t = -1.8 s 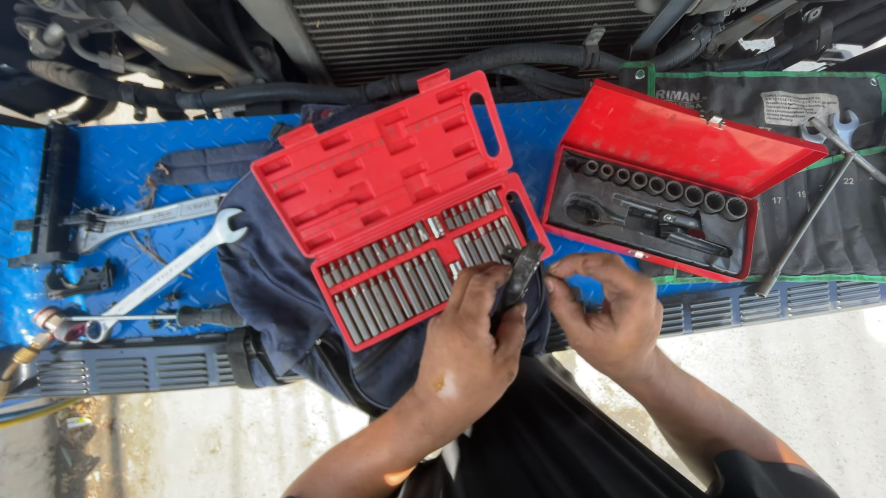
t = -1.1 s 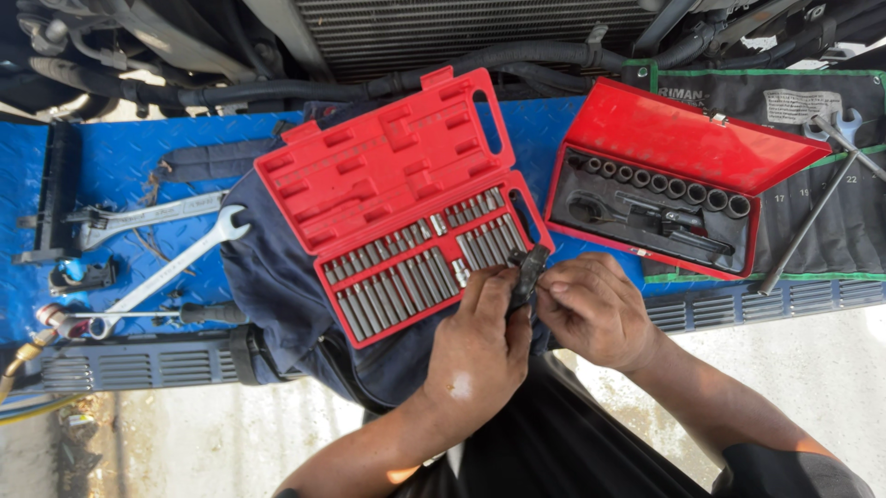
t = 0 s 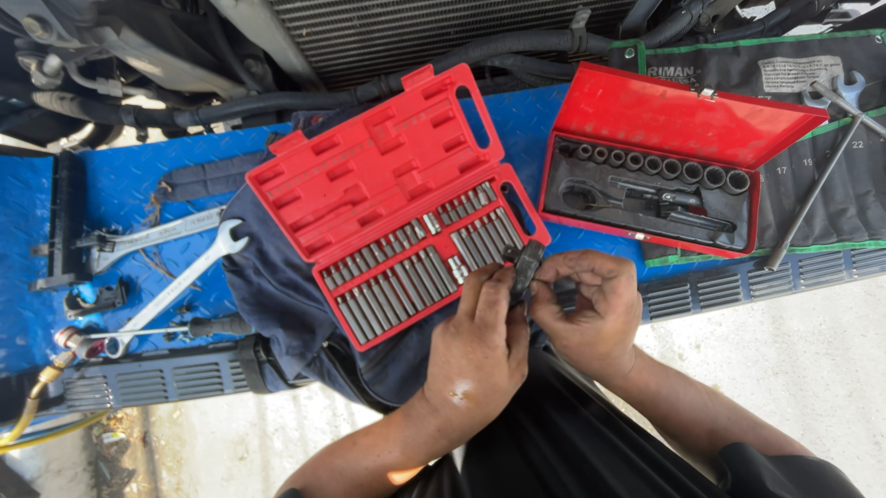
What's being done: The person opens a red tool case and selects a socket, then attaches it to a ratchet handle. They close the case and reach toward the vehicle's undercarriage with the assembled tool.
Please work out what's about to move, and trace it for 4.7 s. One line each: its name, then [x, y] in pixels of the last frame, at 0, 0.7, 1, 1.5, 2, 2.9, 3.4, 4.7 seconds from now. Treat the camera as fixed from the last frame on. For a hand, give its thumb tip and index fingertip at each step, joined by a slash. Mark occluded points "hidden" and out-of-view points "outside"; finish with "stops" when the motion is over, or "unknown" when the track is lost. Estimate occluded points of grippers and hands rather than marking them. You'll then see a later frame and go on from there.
black ratchet handle: [523, 281] [530, 290] [546, 300] [565, 294] [556, 282] [503, 293] [478, 298] [485, 305]
left hand: [520, 315]/[507, 272] [514, 286]/[509, 271] [530, 294]/[527, 289] [574, 311]/[547, 289] [566, 304]/[540, 281] [510, 312]/[496, 288] [488, 318]/[468, 295] [497, 326]/[473, 287]
right hand: [533, 284]/[574, 257] [552, 278]/[543, 249] [565, 302]/[550, 263] [588, 293]/[594, 271] [576, 280]/[591, 256] [518, 301]/[525, 282] [495, 297]/[509, 292] [506, 294]/[503, 290]

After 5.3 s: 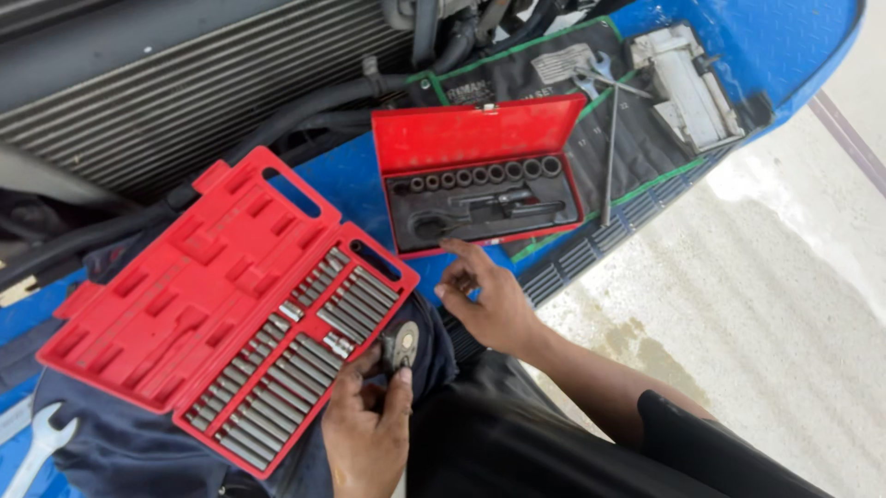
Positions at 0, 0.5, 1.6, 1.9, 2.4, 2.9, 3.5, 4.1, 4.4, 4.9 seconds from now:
black ratchet handle: [401, 356] [427, 337] [418, 333] [405, 329] [413, 328] [420, 328] [426, 324] [405, 336] [393, 355] [326, 392]
gray rectangular cover panel: [687, 90] [687, 90] [706, 75] [701, 68] outside outside [803, 14] [803, 14] [803, 14] hidden
long metal T-handle wrench: [611, 155] [611, 155] [611, 155] [611, 155] [611, 155] [611, 155] [576, 171] [606, 190] stops
left hand: [406, 373]/[382, 353] [430, 359]/[412, 333] [419, 350]/[397, 329] [408, 349]/[383, 331] [413, 344]/[383, 329] [423, 347]/[395, 330] [430, 345]/[404, 328] [405, 355]/[383, 335] [394, 375]/[377, 352] [327, 408]/[318, 388]
right hand: [442, 292]/[445, 243] [454, 319]/[451, 293] [650, 124]/[683, 84] [661, 122]/[687, 85] [799, 17]/[804, 4] [754, 33]/outside [583, 138]/[609, 103] [490, 294]/[487, 279] [434, 350]/[432, 336] [358, 404]/[350, 385]

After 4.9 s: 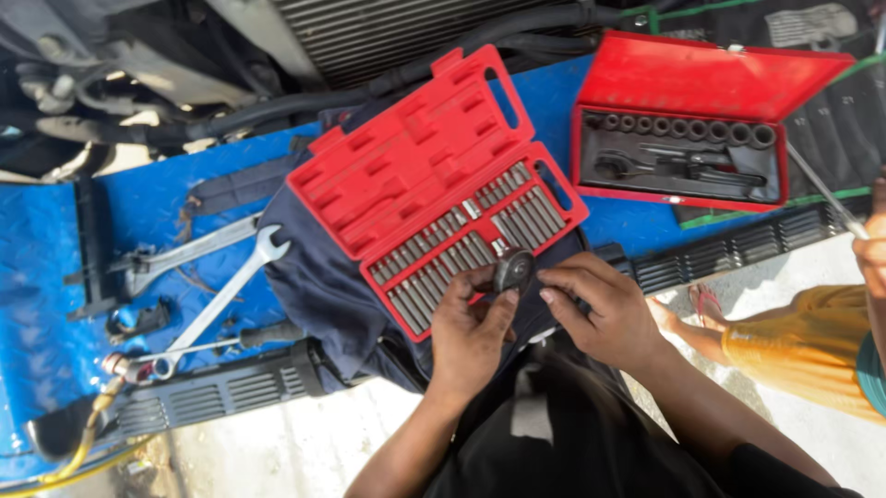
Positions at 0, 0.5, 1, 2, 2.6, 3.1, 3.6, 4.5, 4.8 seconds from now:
black ratchet handle: [511, 278] [494, 275] [527, 260] [550, 256] [551, 257] [550, 256] [550, 254] [486, 277] [459, 285]
left hand: [511, 291]/[502, 273] [505, 297]/[486, 277] [539, 280]/[518, 260] [563, 274]/[543, 262] [564, 275]/[543, 261] [555, 272]/[538, 257] [561, 271]/[540, 260] [450, 276]/[460, 280] [402, 263]/[418, 265]
right hand: [543, 296]/[543, 276] [505, 281]/[502, 268] [535, 258]/[550, 251] [572, 254]/[580, 238] [589, 240]/[583, 243] [572, 256]/[577, 247] [563, 252]/[569, 248] [529, 305]/[518, 304] [482, 320]/[483, 321]

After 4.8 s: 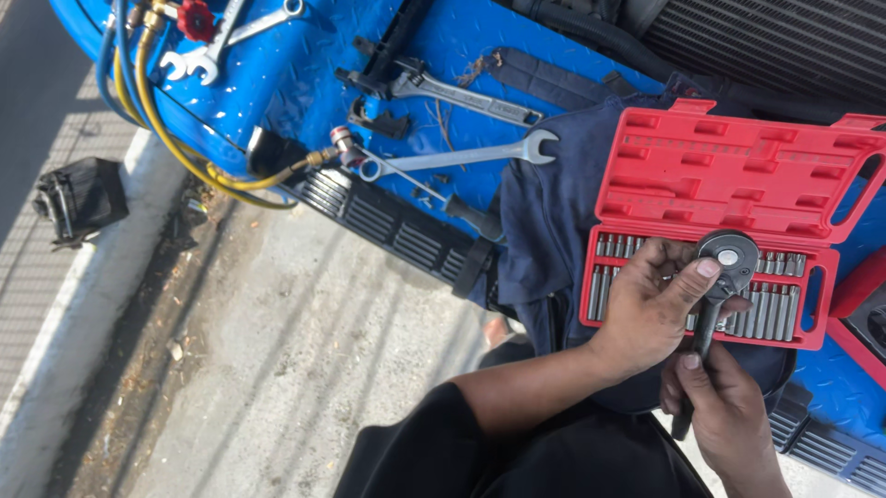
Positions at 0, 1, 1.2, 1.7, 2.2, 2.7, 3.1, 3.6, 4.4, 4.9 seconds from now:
black ratchet handle: [707, 318] [552, 317] [617, 333] [716, 391] [829, 433] [847, 426] [820, 435] [830, 445] stops
red plastic bit set case: [727, 228] [727, 228] [727, 228] [727, 228] [727, 228] [727, 228] [727, 228] [727, 228] [772, 256] [709, 281]
left hand: [702, 264]/[696, 274] [499, 274]/[534, 248] [567, 263]/[580, 270] [666, 307]/[686, 308] [811, 368]/[816, 384] [837, 358]/[814, 345] [853, 363]/[828, 356] [816, 318]/[827, 280] [789, 171]/[798, 156] [691, 341]/[697, 297]
right hand: [685, 358]/[666, 357] [562, 371]/[554, 380] [623, 386]/[605, 394] [717, 451]/[698, 446] [850, 460]/[784, 446] [875, 401]/[817, 419] [821, 403]/[784, 418] [832, 402]/[787, 402] [834, 392]/[794, 396] [837, 389]/[800, 400]

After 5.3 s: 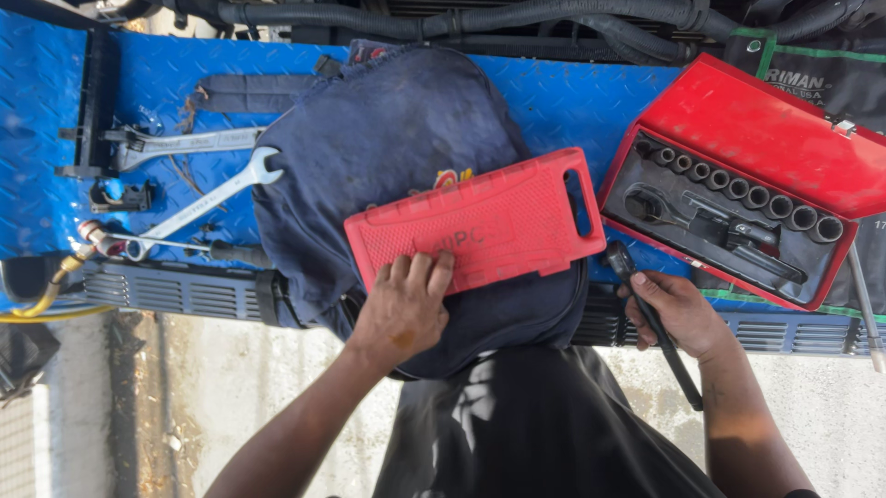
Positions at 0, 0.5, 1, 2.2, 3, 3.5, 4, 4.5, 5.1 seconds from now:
black ratchet handle: [652, 321] [653, 324] [652, 325] [654, 324] [494, 414] [405, 431] [323, 410] [17, 87] [25, 7]
red plastic bit set case: [475, 225] [472, 230] [478, 223] [455, 247] stops
black socket: hidden hidden hidden hidden [469, 374] [380, 397] [346, 356] outside hidden
left hand: [444, 312]/[447, 251] [431, 307]/[455, 204] [479, 301]/[485, 198] [586, 166]/[581, 153] [456, 373]/[472, 368] [364, 410]/[382, 388] [242, 425]/[302, 382] outside/[27, 111] [22, 12]/[47, 37]
right hand: [637, 272]/[622, 295] [634, 279]/[615, 298] [637, 284]/[613, 298] [643, 280]/[612, 294] [532, 403]/[493, 404] [426, 404]/[403, 407] [361, 407]/[318, 402] [104, 192]/[160, 176] [274, 143]/[282, 145]

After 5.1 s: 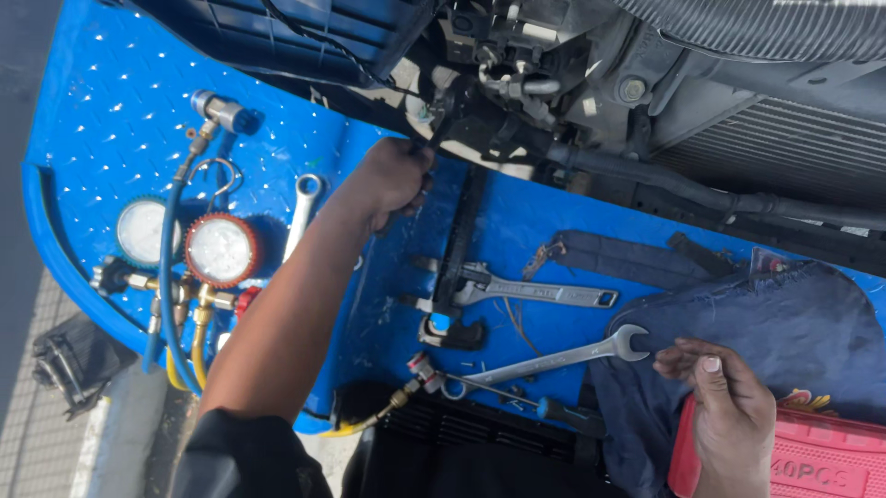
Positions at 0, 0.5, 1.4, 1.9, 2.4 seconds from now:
black ratchet handle: [431, 144] [483, 262] [544, 438] [421, 163] [440, 31]
left hand: [429, 150]/[433, 170] [487, 286]/[471, 305] [557, 495]/[530, 410] [513, 160]/[473, 149] [469, 33]/[464, 19]
right hand: [708, 357]/[683, 344] [670, 387]/[662, 346] [594, 471]/[605, 390] [695, 442]/[682, 406] [720, 399]/[721, 383]

